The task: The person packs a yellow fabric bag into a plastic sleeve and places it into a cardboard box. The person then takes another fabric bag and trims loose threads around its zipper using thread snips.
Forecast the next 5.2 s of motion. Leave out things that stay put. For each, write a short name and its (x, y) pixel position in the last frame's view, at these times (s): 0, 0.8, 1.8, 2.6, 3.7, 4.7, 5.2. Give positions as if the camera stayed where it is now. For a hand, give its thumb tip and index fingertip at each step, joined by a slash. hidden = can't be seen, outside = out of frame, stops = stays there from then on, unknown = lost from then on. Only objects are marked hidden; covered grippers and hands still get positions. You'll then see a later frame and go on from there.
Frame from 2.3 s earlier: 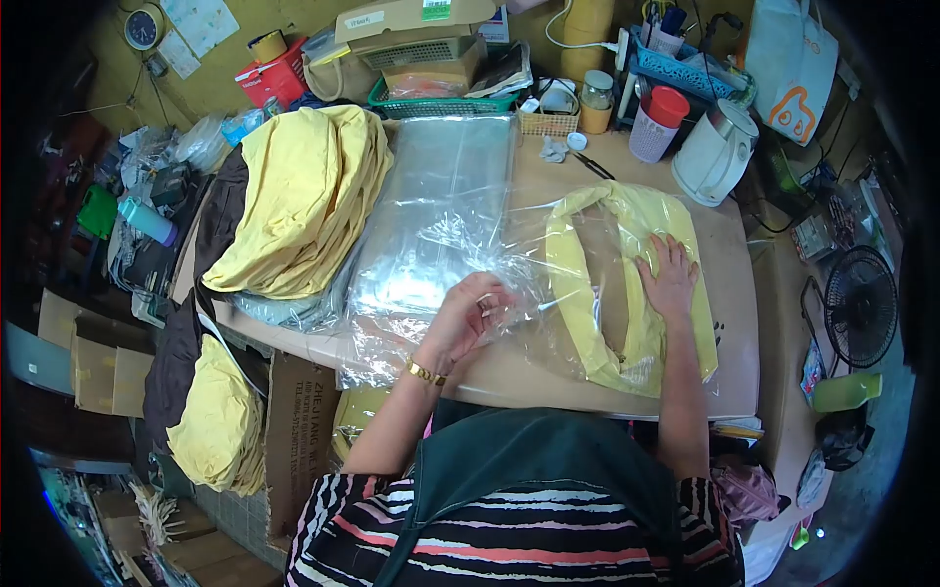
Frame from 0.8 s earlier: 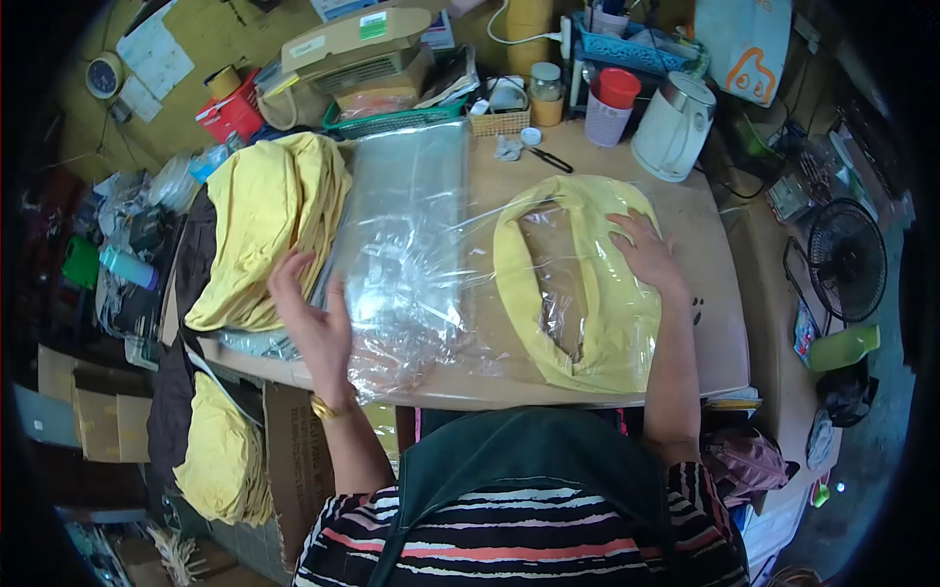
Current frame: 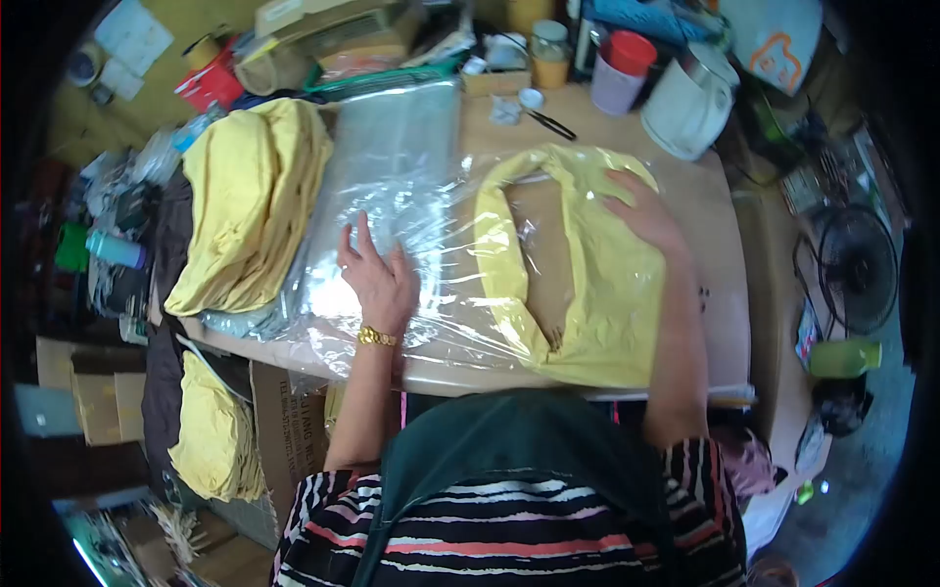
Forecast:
yellow fabric bag in clear plastic sleeve: (580, 267) (221, 360) (355, 417) (297, 458) stops
yellow fabric bag with dark brown lining: (235, 198) (235, 198) (235, 198) (238, 192) (497, 271) (527, 274) (524, 277)
black thread snips: (552, 125) (552, 125) (552, 125) (546, 128) (599, 278) (537, 238) (520, 241)
left hand: (400, 241)/(363, 211) (239, 444)/(224, 431) (348, 476)/(328, 488) (208, 232)/(211, 250) (388, 574)/(352, 562) (477, 236)/(457, 231) (476, 243)/(465, 248)
right hand: (604, 200)/(605, 173) (282, 342)/(258, 335) (321, 478)/(311, 474) (551, 142)/(556, 119) (597, 285)/(588, 272) (524, 239)/(525, 233) (507, 253)/(519, 230)

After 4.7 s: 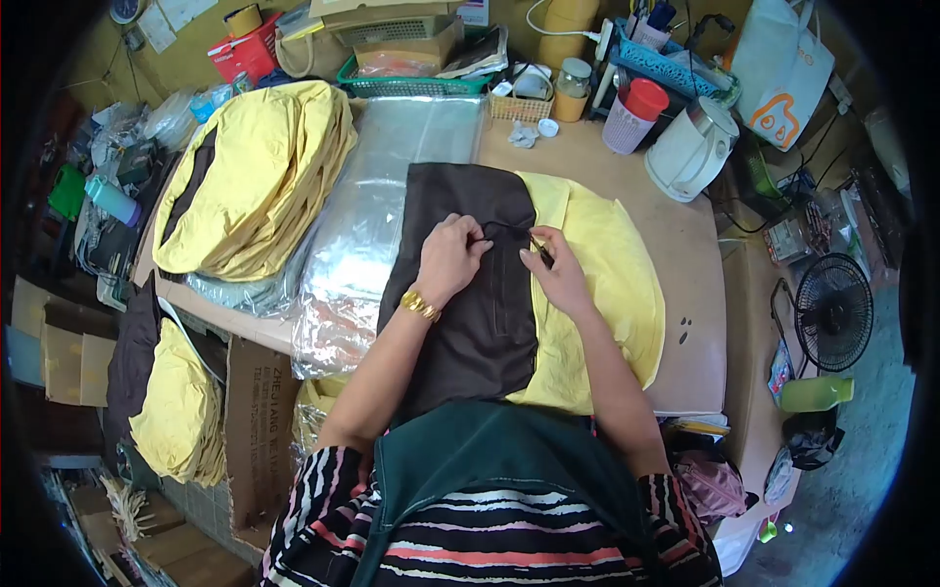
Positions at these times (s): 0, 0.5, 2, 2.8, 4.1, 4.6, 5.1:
yellow fabric bag with dark brown lining: (521, 291) (523, 288) (525, 304) (540, 309) (546, 315) stops
black thread snips: (542, 252) (536, 246) (522, 210) (533, 232) (533, 242) (514, 252) (509, 247)
left hand: (489, 242)/(471, 235) (496, 242)/(485, 246) (468, 204)/(466, 180) (455, 201)/(468, 214) (470, 225)/(477, 220) (457, 227)/(460, 233) (476, 240)/(470, 244)
right hand: (531, 251)/(532, 247) (523, 255)/(539, 235) (496, 215)/(510, 212) (505, 233)/(517, 228) (521, 253)/(537, 216) (518, 268)/(534, 238) (513, 261)/(540, 256)

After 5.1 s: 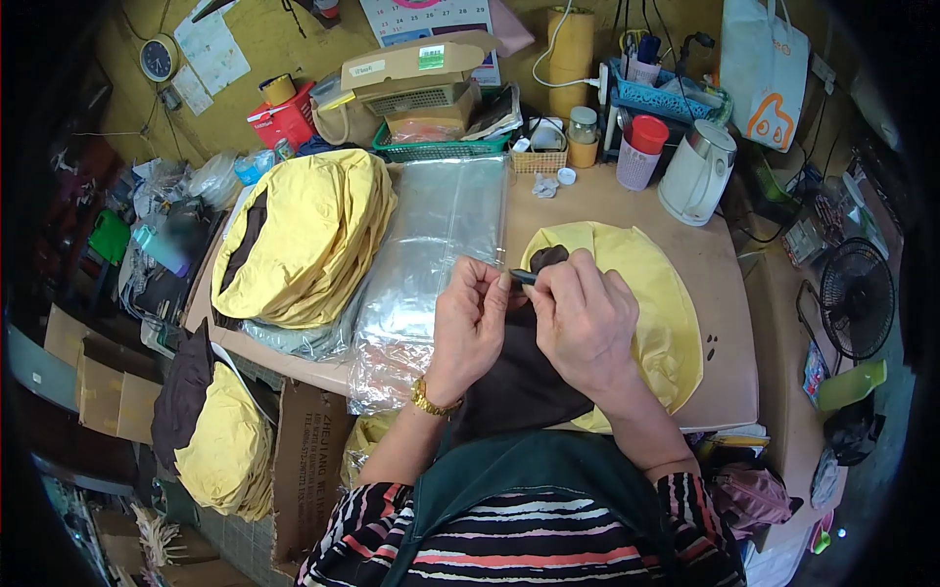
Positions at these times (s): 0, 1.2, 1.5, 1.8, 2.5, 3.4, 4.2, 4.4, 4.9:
yellow fabric bag with dark brown lining: (573, 338) (574, 334) (577, 333) (577, 334) (577, 338) (575, 331) (573, 324) (571, 320) (563, 318)
black thread snips: (526, 277) (571, 251) (536, 257) (581, 254) (570, 252) (624, 233) (673, 202) (667, 200) (529, 276)
left hand: (504, 278)/(500, 283) (491, 247)/(500, 260) (502, 249)/(511, 261) (502, 252)/(511, 266) (501, 253)/(510, 274) (517, 282)/(510, 268) (505, 290)/(500, 290) (482, 273)/(479, 283) (476, 267)/(482, 276)
right hand: (534, 291)/(553, 284) (555, 249)/(566, 236) (546, 270)/(551, 253) (556, 250)/(567, 221) (543, 261)/(556, 252) (596, 224)/(595, 232) (646, 193)/(646, 197) (640, 191)/(640, 193) (533, 289)/(535, 258)

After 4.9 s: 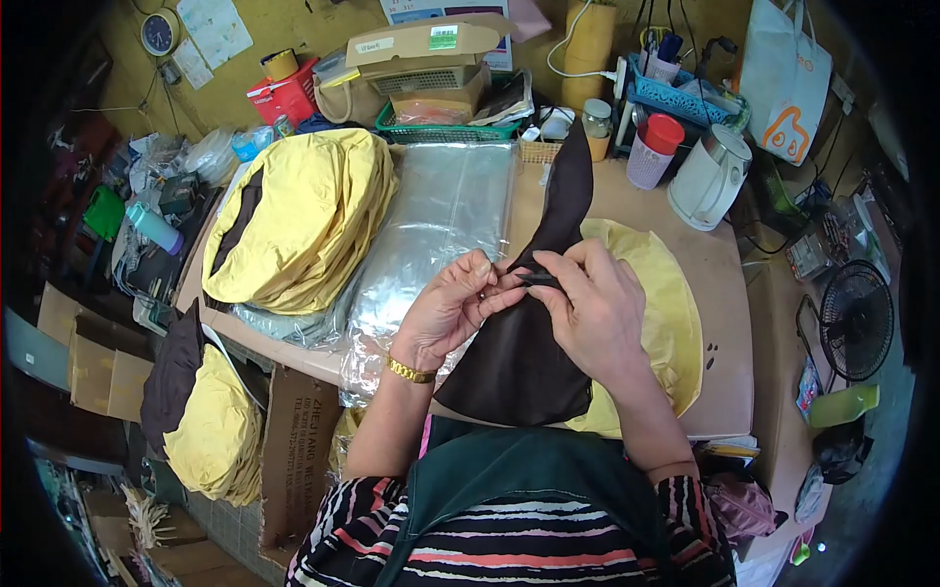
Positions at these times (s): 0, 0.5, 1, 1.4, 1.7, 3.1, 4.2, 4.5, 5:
yellow fabric bag with dark brown lining: (573, 326) (569, 331) (591, 324) (591, 331) (591, 328) (604, 311) (639, 298) stops
black thread snips: (540, 279) (561, 266) (599, 272) (564, 264) (561, 264) hidden hidden (632, 262) (624, 251)
left hand: (483, 265)/(489, 275) (484, 265)/(491, 270) (503, 286)/(487, 294) (497, 295)/(492, 300) (489, 283)/(497, 288) (405, 251)/(407, 246) (519, 283)/(512, 256) (531, 399)/(546, 352) (518, 300)/(526, 305)
right hand: (543, 293)/(548, 261) (529, 275)/(555, 242) (579, 278)/(586, 254) (536, 274)/(554, 277) (533, 267)/(545, 261) (594, 279)/(613, 262) (614, 263)/(606, 275) (614, 250)/(608, 267) (610, 234)/(604, 258)

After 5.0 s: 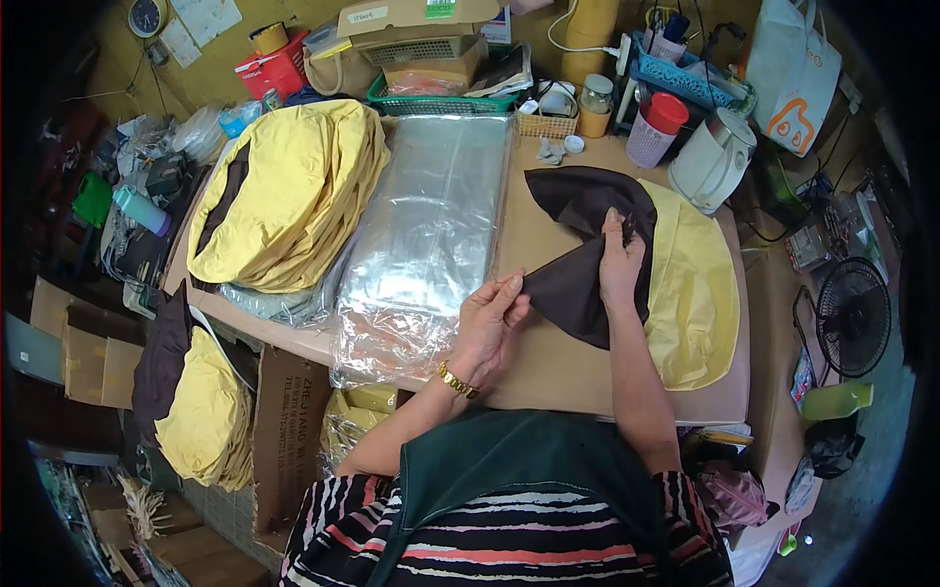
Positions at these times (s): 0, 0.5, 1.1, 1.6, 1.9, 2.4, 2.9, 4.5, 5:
yellow fabric bag with dark brown lining: (639, 274) (625, 266) (624, 268) (587, 297) (591, 291) (529, 246) (487, 142) (500, 275) (504, 268)
black thread snips: (627, 229) (536, 278) (557, 269) (610, 203) (625, 183) (654, 199) stops
left hand: (515, 277)/(523, 282) (486, 274)/(500, 277) (451, 271)/(464, 280) (331, 256)/(329, 269) (480, 328)/(449, 306) (322, 295)/(342, 251) (529, 323)/(525, 245) (462, 197)/(484, 201) (510, 282)/(509, 263)
right hand: (612, 211)/(605, 236) (542, 290)/(549, 266) (545, 279)/(568, 252) (595, 273)/(600, 246) (621, 189)/(627, 178) (610, 95)/(598, 79) (692, 125)/(688, 94) (564, 319)/(592, 257) (576, 328)/(583, 317)

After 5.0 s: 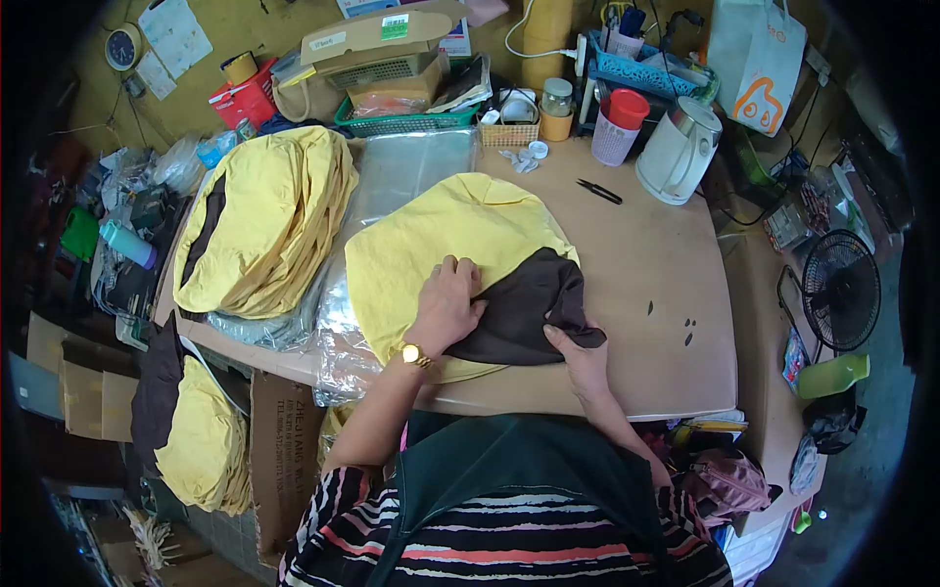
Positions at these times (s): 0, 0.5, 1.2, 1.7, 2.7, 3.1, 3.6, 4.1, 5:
yellow fabric bag with dark brown lining: (470, 279) (468, 275) (475, 171) (489, 190) (503, 282) (475, 289) (500, 347) (515, 379) (526, 283)
left hand: (476, 292)/(474, 273) (464, 272)/(463, 263) (546, 310)/(567, 299) (465, 208)/(439, 158) (439, 274)/(448, 249) (450, 272)/(433, 253) (394, 416)/(386, 390) (388, 350)/(416, 320) (516, 351)/(524, 320)
right hand: (544, 331)/(551, 320) (520, 353)/(524, 326) (492, 169)/(499, 137) (522, 192)/(523, 163) (558, 291)/(560, 284) (547, 350)/(556, 340) (603, 376)/(616, 373) (625, 277)/(642, 268) (513, 380)/(516, 344)

